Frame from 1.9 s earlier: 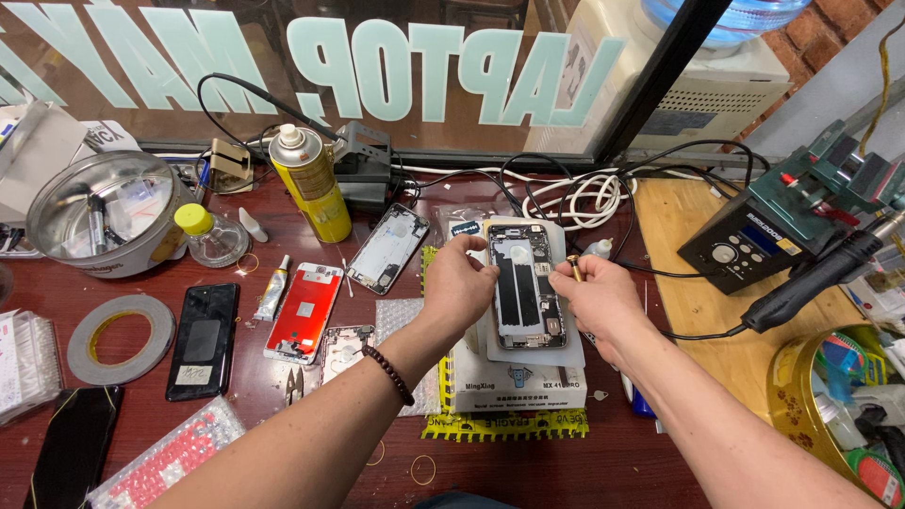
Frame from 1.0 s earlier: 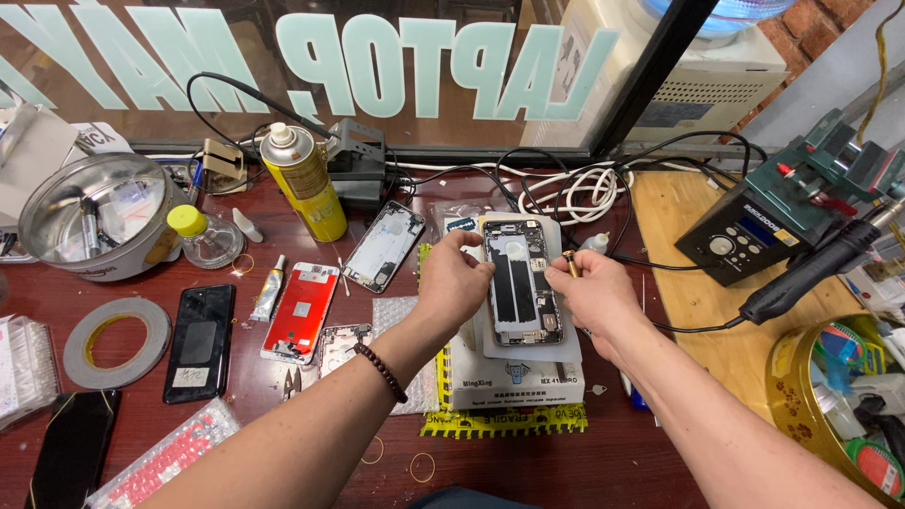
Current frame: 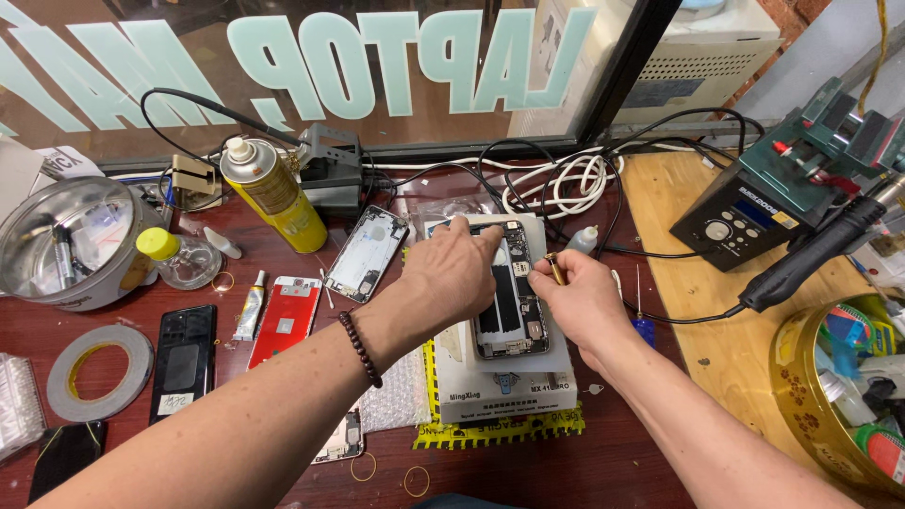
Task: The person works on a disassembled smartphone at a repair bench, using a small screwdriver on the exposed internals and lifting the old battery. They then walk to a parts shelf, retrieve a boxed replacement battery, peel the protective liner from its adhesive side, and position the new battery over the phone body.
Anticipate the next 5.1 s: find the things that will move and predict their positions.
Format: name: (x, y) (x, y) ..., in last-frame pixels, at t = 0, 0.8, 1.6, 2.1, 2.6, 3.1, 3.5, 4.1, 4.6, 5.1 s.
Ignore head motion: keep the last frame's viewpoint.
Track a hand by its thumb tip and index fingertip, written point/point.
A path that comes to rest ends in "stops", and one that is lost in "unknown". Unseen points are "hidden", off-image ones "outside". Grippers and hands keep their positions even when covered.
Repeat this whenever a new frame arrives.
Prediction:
opened silver iPhone with exposed internals: (505, 290) (512, 297) (513, 298) (516, 298) (510, 301) stops
small brass screwdriver: (556, 271) (563, 282) (567, 284) (569, 285) (563, 310) (566, 326) (575, 340) (581, 360) (555, 367) (565, 330)
left hand: (481, 277)/(490, 243) (490, 280)/(516, 235) (489, 289)/(517, 238) (522, 320)/(520, 261) (483, 298)/(472, 241) (480, 351)/(468, 354) (487, 362)/(474, 365) (490, 373)/(476, 371) (473, 331)/(468, 296) (471, 334)/(468, 284)
right hand: (531, 277)/(534, 279) (532, 282)/(537, 283) (535, 282)/(538, 283) (541, 286)/(545, 285) (533, 319)/(541, 286) (534, 334)/(542, 288) (549, 340)/(552, 317) (552, 356)/(566, 349) (530, 339)/(527, 317) (550, 315)/(549, 293)

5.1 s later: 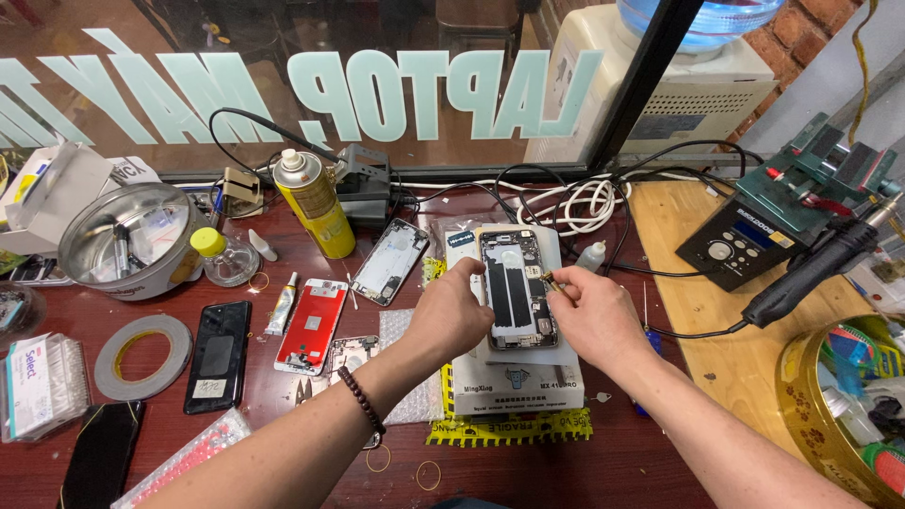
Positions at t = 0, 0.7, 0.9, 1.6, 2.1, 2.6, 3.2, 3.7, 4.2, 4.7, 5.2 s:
opened silver iPhone with exposed internals: (516, 290) (517, 292) (519, 292) (519, 287) (514, 279) (516, 262) (594, 212) (577, 218) (573, 230) (566, 234) (563, 234)
small brass screwdriver: (561, 290) (621, 345) (611, 368) (586, 347) (586, 347) (586, 347) (586, 347) hidden hidden hidden hidden
translucent beige screw mat: (522, 356) (522, 356) (522, 356) (522, 356) (522, 356) (486, 267) (510, 288) (492, 298) stops
left hand: (480, 310)/(479, 268) (481, 316)/(478, 271) (484, 317)/(479, 272) (486, 305)/(485, 305) (480, 284)/(485, 294) (484, 288)/(478, 279) (493, 300)/(471, 293) (481, 200)/(491, 212) (512, 196)/(501, 197) (515, 208)/(500, 188) (529, 227)/(502, 186)
right hand: (552, 296)/(552, 279) (616, 318)/(618, 319) (603, 353)/(605, 348) (585, 318)/(591, 315) (506, 299)/(539, 243) (491, 286)/(540, 230) (647, 204)/(565, 193) (636, 211)/(542, 203) (636, 230)/(538, 220) (623, 232)/(536, 218) (616, 226)/(540, 217)

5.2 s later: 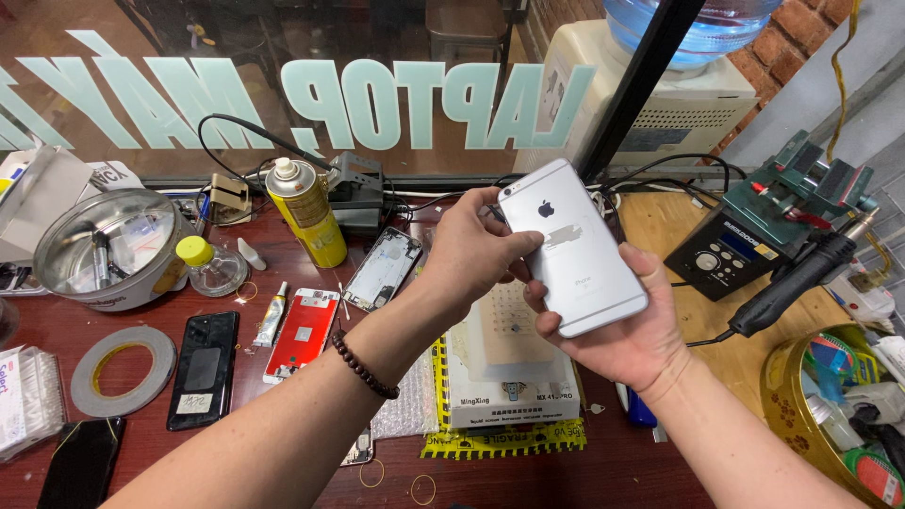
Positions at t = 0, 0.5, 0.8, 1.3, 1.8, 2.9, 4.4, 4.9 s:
opened silver iPhone with exposed internals: (571, 247) (569, 249) (551, 247) (541, 245) (537, 252) (496, 216) (494, 162) (459, 135)
empty silver iPhone back housing: (383, 269) (383, 269) (383, 269) (383, 269) (383, 269) (399, 235) (415, 186) (409, 185)
left hand: (538, 240)/(508, 198) (527, 236)/(496, 193) (515, 238)/(501, 221) (529, 248)/(524, 246) (528, 258)/(528, 256) (410, 266)/(378, 243) (368, 181)/(447, 183) (379, 186)/(435, 198)
right hand: (629, 242)/(549, 231) (626, 238)/(546, 231) (592, 226)/(532, 227) (560, 239)/(535, 240) (551, 253)/(531, 246) (502, 260)/(526, 234) (587, 199)/(508, 180) (558, 200)/(496, 191)

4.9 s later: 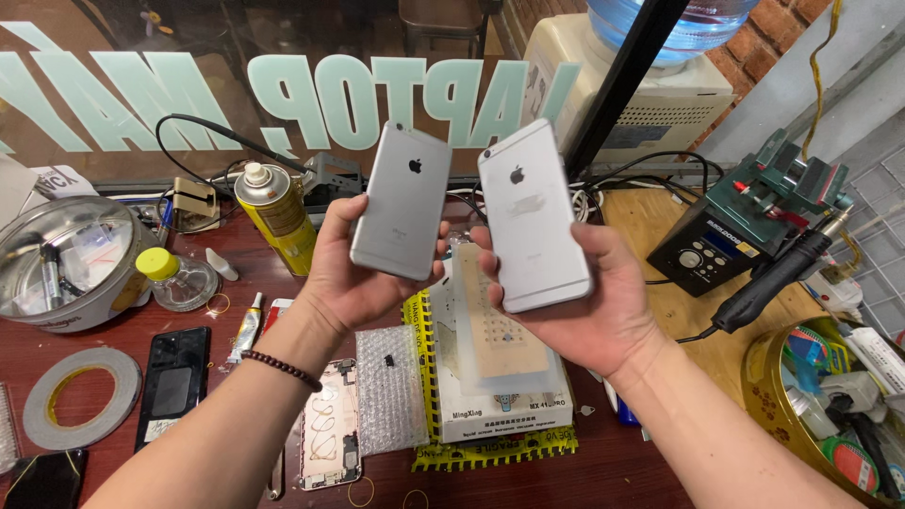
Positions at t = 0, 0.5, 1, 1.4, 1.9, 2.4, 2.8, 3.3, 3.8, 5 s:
opened silver iPhone with exposed internals: (533, 216) (512, 103) (506, 67) hidden hidden (599, 360) (626, 353) (626, 353) hidden hidden
empty silver iPhone back housing: (402, 201) (396, 251) (397, 242) (394, 251) (390, 262) (386, 274) (386, 274) (386, 274) hidden hidden
left hand: (368, 202)/(428, 213) (403, 282)/(371, 258) (416, 248)/(385, 233) (469, 210)/(475, 184) (501, 234)/(504, 202) (483, 302)/(474, 275) (483, 292)/(474, 279) (301, 214)/(324, 228) outside unknown
right hand: (572, 224)/(497, 209) (480, 285)/(524, 185) (479, 274)/(521, 181) (473, 306)/(517, 199) (539, 283)/(519, 267) (544, 306)/(542, 298) (560, 292)/(558, 287) (369, 148)/(308, 208) unknown

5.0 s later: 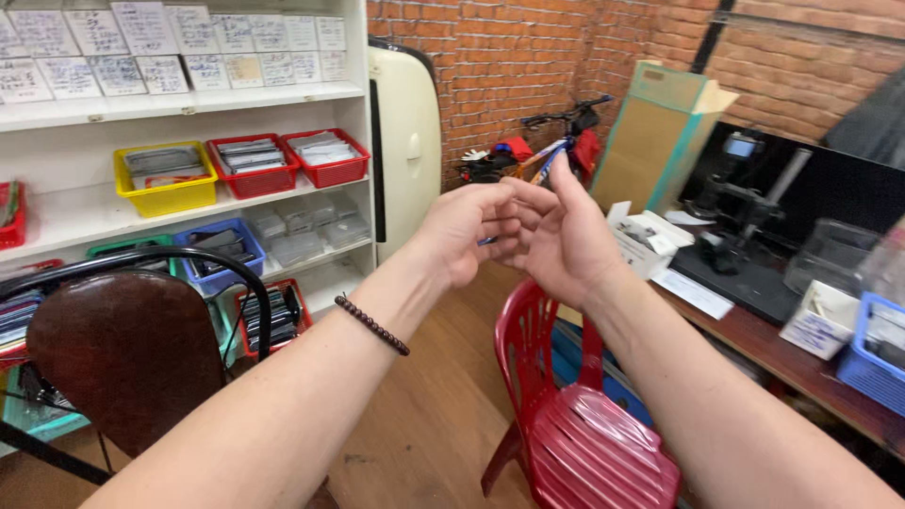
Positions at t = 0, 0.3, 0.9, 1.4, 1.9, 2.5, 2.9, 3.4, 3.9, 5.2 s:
left hand: (507, 189)/(523, 201) (391, 54)/(413, 84) (232, 26)/(241, 43) (64, 27)/(77, 42) outside outside outside outside outside outside
right hand: (561, 155)/(494, 185) (463, 45)/(410, 74) (271, 6)/(238, 29) (107, 8)/(76, 34) outside outside outside outside outside outside

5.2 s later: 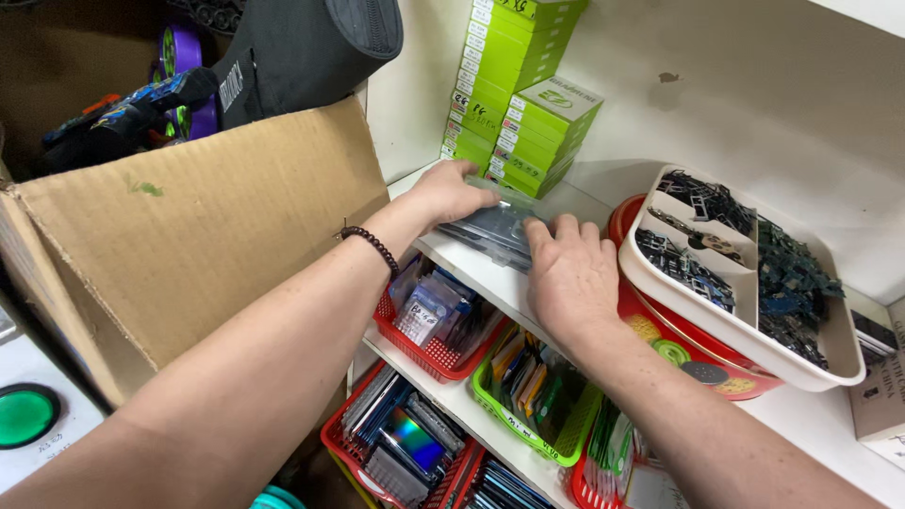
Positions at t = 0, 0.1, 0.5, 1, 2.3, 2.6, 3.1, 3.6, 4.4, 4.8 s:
stack of clear plastic cases: (495, 226) (499, 227) (498, 230) (496, 237) (549, 274) (544, 264) stops
left hand: (498, 196)/(475, 166) (497, 200)/(476, 175) (496, 209)/(476, 183) (495, 210)/(468, 196) (537, 231)/(524, 228) (515, 215)/(521, 219) (497, 201)/(502, 203) (506, 181)/(507, 179) (510, 172)/(509, 180) (501, 169)/(502, 180)
right hand: (546, 266)/(533, 225) (558, 267)/(539, 228) (512, 270)/(521, 212) (534, 271)/(519, 224) (543, 221)/(546, 229) (534, 225)/(549, 222) (557, 161)/(552, 161) (557, 150)/(542, 154) (569, 135)/(544, 153) (566, 138)/(544, 156)

